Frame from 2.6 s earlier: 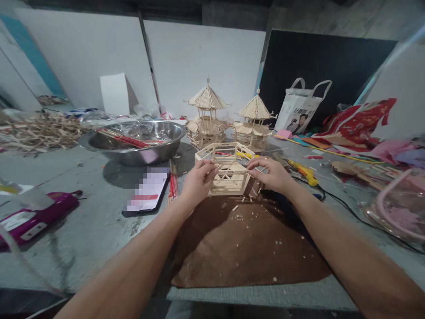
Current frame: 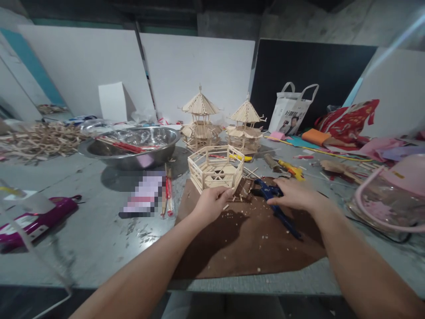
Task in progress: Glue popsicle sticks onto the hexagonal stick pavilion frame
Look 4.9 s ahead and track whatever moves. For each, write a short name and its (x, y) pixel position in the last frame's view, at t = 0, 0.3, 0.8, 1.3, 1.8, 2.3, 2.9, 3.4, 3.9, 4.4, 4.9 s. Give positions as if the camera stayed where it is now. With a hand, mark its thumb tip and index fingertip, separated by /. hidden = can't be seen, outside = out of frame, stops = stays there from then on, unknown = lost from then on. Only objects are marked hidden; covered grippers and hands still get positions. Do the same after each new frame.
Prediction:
blue-handled cutting pliers: hidden (276, 200) (276, 174) (251, 183) (243, 192) stops
thin wooden stick: (232, 190) (231, 189) (226, 183) (227, 185) (227, 189) stops
left hand: (232, 191)/(230, 202) (230, 189)/(230, 200) (226, 186)/(226, 196) (227, 188)/(230, 196) (229, 194)/(232, 201) (230, 195)/(230, 206) (233, 195)/(234, 205) (233, 193)/(237, 199) (237, 195)/(241, 203) (238, 197)/(237, 206) (237, 194)/(240, 201)

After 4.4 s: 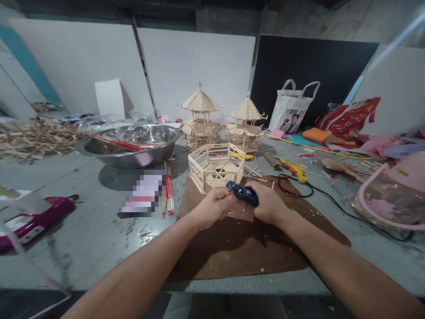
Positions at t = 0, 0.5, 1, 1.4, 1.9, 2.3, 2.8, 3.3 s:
blue-handled cutting pliers: (244, 193) (244, 191) (245, 193) (246, 198) (246, 196) (245, 190) (246, 197) (249, 183)
thin wooden stick: (232, 193) (231, 190) (232, 193) (236, 199) (236, 198) (232, 190) (236, 198) (238, 186)
right hand: (247, 204)/(242, 191) (250, 200)/(247, 193) (248, 204)/(241, 187) (247, 207)/(242, 195) (248, 205)/(247, 198) (249, 202)/(244, 189) (247, 206)/(245, 196) (251, 192)/(254, 187)

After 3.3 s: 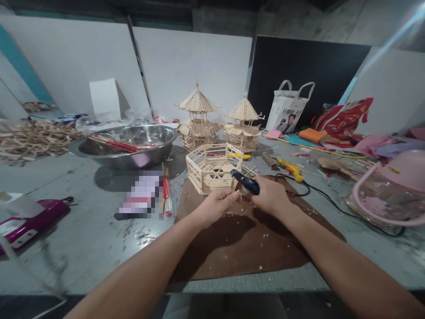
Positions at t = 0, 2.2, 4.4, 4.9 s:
blue-handled cutting pliers: (247, 183) (260, 198) stops
yellow hot glue gun: (290, 168) (234, 158) (228, 165) (231, 163)
thin wooden stick: (236, 186) (245, 214) (242, 207) (242, 207)
left hand: (241, 194)/(240, 204) (239, 216)/(241, 216) (236, 210)/(234, 214) (236, 210)/(234, 213)
right hand: (249, 192)/(252, 187) (236, 175)/(234, 169) (228, 173)/(232, 179) (231, 172)/(239, 180)

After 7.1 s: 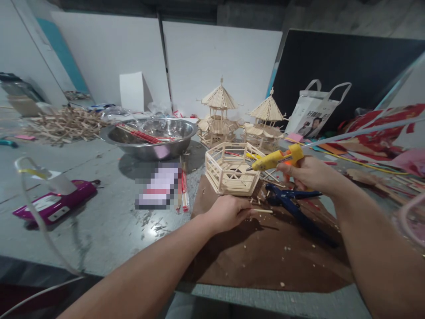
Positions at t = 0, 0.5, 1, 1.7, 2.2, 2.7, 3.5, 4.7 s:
yellow hot glue gun: (279, 158) (278, 159) (278, 159) (282, 159) (286, 158) stops
right hand: (275, 166)/(285, 178) (276, 167)/(286, 179) (276, 167)/(285, 178) (277, 167)/(292, 178) (282, 167)/(296, 178) (284, 166)/(294, 176) (286, 166)/(301, 179) (285, 167)/(301, 179)

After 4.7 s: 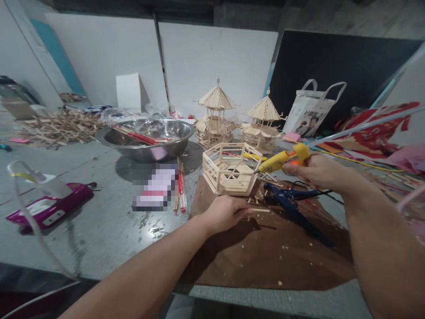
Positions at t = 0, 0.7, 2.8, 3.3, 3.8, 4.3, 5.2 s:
yellow hot glue gun: (285, 158) (285, 158) (293, 167) (298, 168) (308, 171) stops
thin wooden stick: (258, 210) (258, 210) (259, 202) (236, 172) (240, 175) (239, 169) (237, 173)
left hand: (251, 211)/(248, 215) (251, 212)/(247, 215) (247, 205)/(250, 207) (227, 174)/(227, 174) (230, 176)/(232, 174) (223, 182)/(225, 165) (223, 183)/(224, 164)
right hand: (282, 166)/(298, 178) (282, 167)/(294, 179) (291, 157)/(290, 165) (265, 160)/(261, 159) (251, 175)/(249, 175) (258, 168)/(258, 171) (253, 171)/(254, 173)

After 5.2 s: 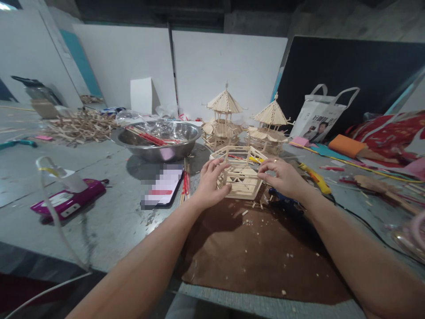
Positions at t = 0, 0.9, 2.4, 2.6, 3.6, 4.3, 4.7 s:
left hand: (228, 186)/(230, 167) (229, 186)/(231, 167) (229, 185)/(237, 172) (229, 185)/(237, 172) (229, 185)/(236, 173) (227, 184)/(229, 162) (224, 183)/(225, 159)

